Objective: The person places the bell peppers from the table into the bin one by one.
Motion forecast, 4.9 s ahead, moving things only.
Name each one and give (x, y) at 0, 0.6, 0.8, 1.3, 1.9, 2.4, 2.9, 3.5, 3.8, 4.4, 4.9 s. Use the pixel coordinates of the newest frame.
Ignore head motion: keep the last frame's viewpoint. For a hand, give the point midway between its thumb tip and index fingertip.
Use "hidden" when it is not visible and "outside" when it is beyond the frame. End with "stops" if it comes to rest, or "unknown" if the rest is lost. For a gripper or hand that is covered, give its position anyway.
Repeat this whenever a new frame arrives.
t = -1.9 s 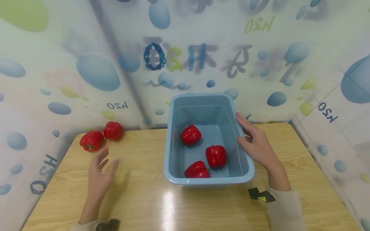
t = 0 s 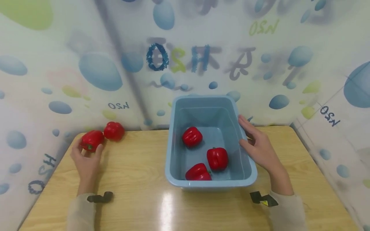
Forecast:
red bell pepper: (92, 141) (92, 140) (93, 140) (91, 141) (86, 146) (84, 144) (92, 142) (108, 131) (123, 127) (147, 127) (156, 126)
left hand: (87, 141) (89, 138) (89, 137) (86, 137) (78, 142) (79, 138) (88, 135) (106, 127) (120, 123) (147, 125) (156, 123)

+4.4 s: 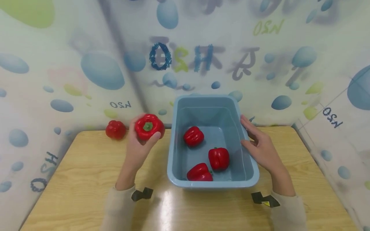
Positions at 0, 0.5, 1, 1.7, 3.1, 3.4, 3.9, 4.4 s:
red bell pepper: (149, 127) (158, 125) (164, 126) (173, 129) (194, 156) stops
left hand: (150, 125) (159, 123) (167, 124) (177, 128) (157, 128) (149, 131) (135, 136) (114, 141)

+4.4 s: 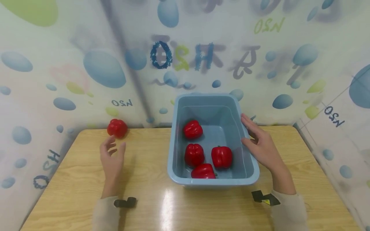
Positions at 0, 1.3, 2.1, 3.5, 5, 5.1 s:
red bell pepper: (117, 128) (117, 128) (117, 128) (117, 127) (131, 122) (134, 120)
left hand: (115, 140) (100, 135) (107, 127) (115, 122) (128, 116) (130, 115)

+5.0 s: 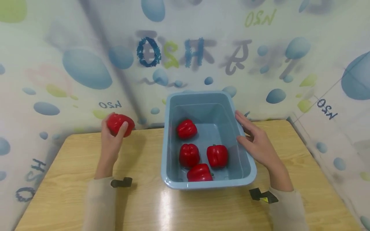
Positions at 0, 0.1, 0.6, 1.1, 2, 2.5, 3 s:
red bell pepper: (120, 124) (123, 123) (138, 121) (145, 121) (164, 121) (170, 124) (189, 132)
left hand: (118, 118) (119, 117) (137, 114) (146, 116) (164, 119) (172, 121) (169, 119)

